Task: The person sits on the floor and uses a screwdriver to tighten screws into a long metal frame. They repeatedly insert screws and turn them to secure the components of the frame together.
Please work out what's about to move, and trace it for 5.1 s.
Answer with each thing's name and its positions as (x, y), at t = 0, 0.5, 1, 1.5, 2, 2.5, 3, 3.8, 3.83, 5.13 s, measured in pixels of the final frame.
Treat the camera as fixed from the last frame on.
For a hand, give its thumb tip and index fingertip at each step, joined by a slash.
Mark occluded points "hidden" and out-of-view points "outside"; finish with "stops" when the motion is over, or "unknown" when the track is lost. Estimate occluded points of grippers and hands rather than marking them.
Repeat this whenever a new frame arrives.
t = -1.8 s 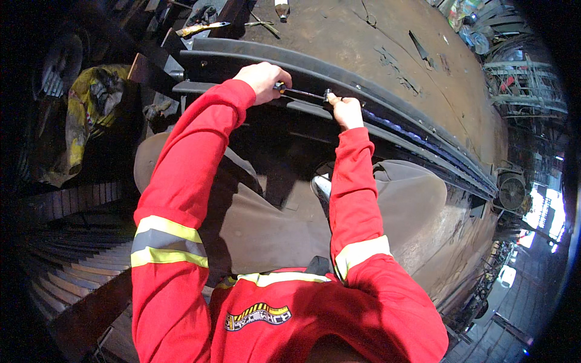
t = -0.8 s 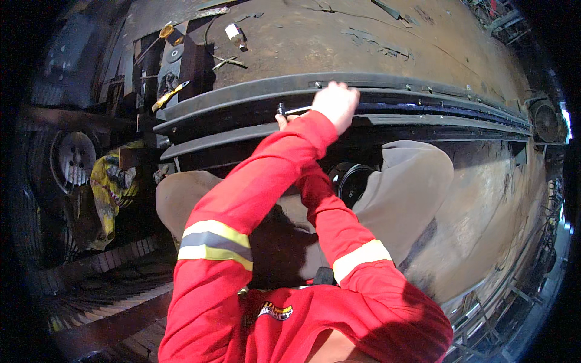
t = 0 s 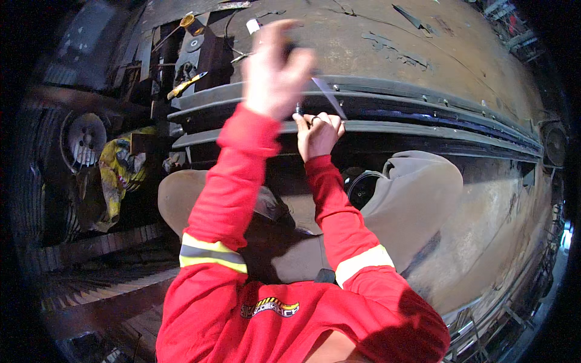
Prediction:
yellow and black screwdriver: (311, 76) (253, 106) (252, 113) (261, 113) (328, 114) (313, 112) (289, 110) (252, 107) (252, 107) (250, 121)
left hand: (305, 59)/(295, 33) (237, 98)/(224, 94) (235, 105)/(225, 104) (247, 106)/(240, 102) (364, 115)/(360, 111) (367, 113)/(375, 104) (389, 116)/(395, 104) (232, 101)/(222, 96) (232, 101)/(222, 97) (232, 113)/(225, 122)

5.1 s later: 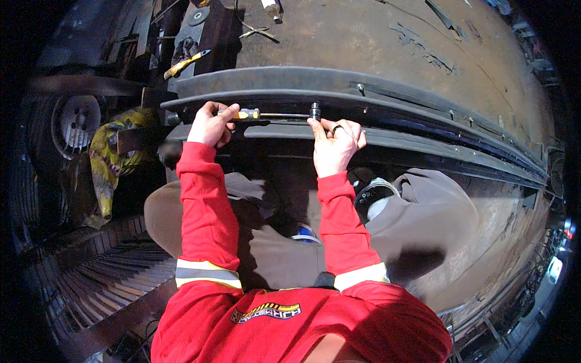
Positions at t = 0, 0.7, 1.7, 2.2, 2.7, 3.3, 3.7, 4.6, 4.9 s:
yellow and black screwdriver: (258, 114) (261, 111) (262, 113) (261, 113) (261, 115) (269, 114) (265, 120) (380, 106) (343, 125)
small metal socket: (315, 112) (319, 110) (318, 110) (318, 111) (318, 111) (317, 113) (314, 121) (310, 126) (306, 120)
left hand: (237, 104)/(229, 112) (236, 103)/(236, 110) (235, 105)/(237, 111) (233, 105)/(237, 111) (232, 105)/(236, 112) (247, 102)/(245, 108) (244, 108)/(235, 108) (390, 128)/(401, 92) (383, 142)/(395, 126)
right hand: (309, 123)/(321, 126) (312, 122)/(325, 125) (311, 121)/(324, 127) (311, 122)/(323, 126) (311, 121)/(323, 125) (312, 125)/(322, 125) (309, 133)/(321, 128) (308, 147)/(320, 139) (298, 128)/(311, 130)

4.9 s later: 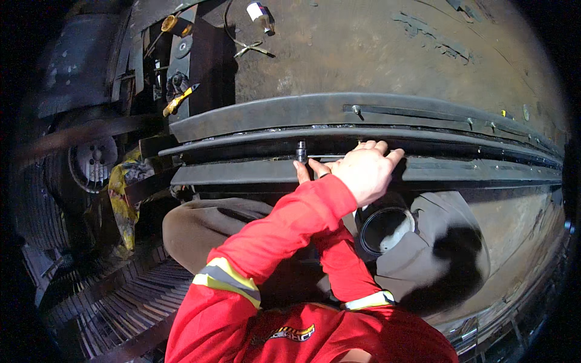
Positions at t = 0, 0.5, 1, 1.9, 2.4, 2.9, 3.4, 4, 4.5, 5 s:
yellow and black screwdriver: (338, 157) (363, 151) (249, 143) (259, 143) (342, 149) (362, 132) (239, 139) (252, 142) hidden hidden
small metal socket: (301, 152) (304, 139) (307, 141) (306, 140) (312, 136) (304, 136) stops
left hand: (384, 173)/(399, 150) (416, 160)/(429, 147) (227, 136)/(204, 134) (236, 137)/(217, 141) (394, 166)/(402, 147) (397, 146)/(395, 142) (208, 139)/(189, 123) (228, 138)/(217, 134) (281, 134)/(259, 109) (386, 152)/(391, 144)
right hand: (292, 162)/(309, 160) (300, 152)/(312, 149) (305, 153)/(315, 153) (303, 150)/(316, 153) (307, 149)/(323, 146) (299, 147)/(311, 147) (300, 151)/(314, 153) (303, 149)/(315, 152) (309, 153)/(319, 153) (302, 148)/(315, 147)

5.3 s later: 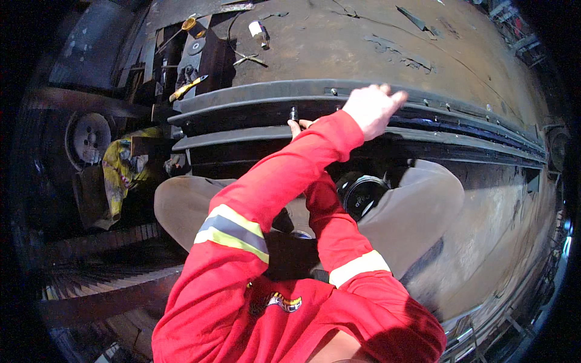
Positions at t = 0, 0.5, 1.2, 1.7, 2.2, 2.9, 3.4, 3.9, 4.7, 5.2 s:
yellow and black screwdriver: hidden (245, 113) (250, 121) (334, 121) (397, 103) (249, 117) (251, 119) (250, 122) (290, 120) (318, 120)
left hand: (383, 113)/(396, 100) (228, 106)/(212, 106) (233, 114)/(222, 114) (373, 129)/(373, 119) (387, 107)/(395, 95) (227, 112)/(220, 106) (231, 113)/(225, 110) (236, 115)/(225, 125) (323, 86)/(312, 58) (355, 132)/(366, 119)

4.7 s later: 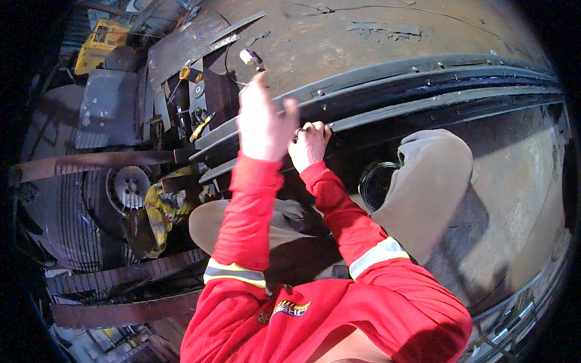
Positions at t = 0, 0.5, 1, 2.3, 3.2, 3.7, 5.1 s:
yellow and black screwdriver: (290, 131) (314, 123) (249, 108) (257, 139) (265, 140) (255, 137) (247, 139)
left hand: (289, 95)/(268, 75) (352, 124)/(360, 108) (240, 102)/(215, 92) (243, 136)/(233, 139) (256, 136)/(244, 145) (230, 136)/(226, 138) (230, 135)/(219, 136)
right hand: (286, 137)/(297, 137) (288, 136)/(295, 132) (289, 133)/(296, 135) stops

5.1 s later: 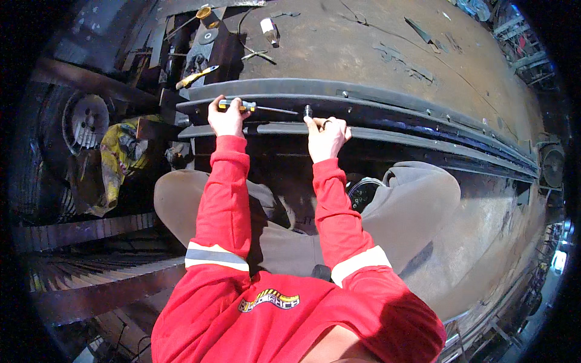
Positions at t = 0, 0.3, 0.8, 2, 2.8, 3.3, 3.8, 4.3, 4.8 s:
yellow and black screwdriver: (254, 107) (262, 108) (263, 112) (301, 106) (272, 100) (344, 115) (336, 120) (342, 121) (389, 69)
left hand: (239, 96)/(224, 92) (246, 99)/(231, 95) (247, 103)/(234, 101) (308, 96)/(292, 77) (256, 85)/(241, 78) (384, 133)/(372, 108) (370, 128)/(367, 121) (371, 128)/(367, 128) (369, 86)/(378, 54)

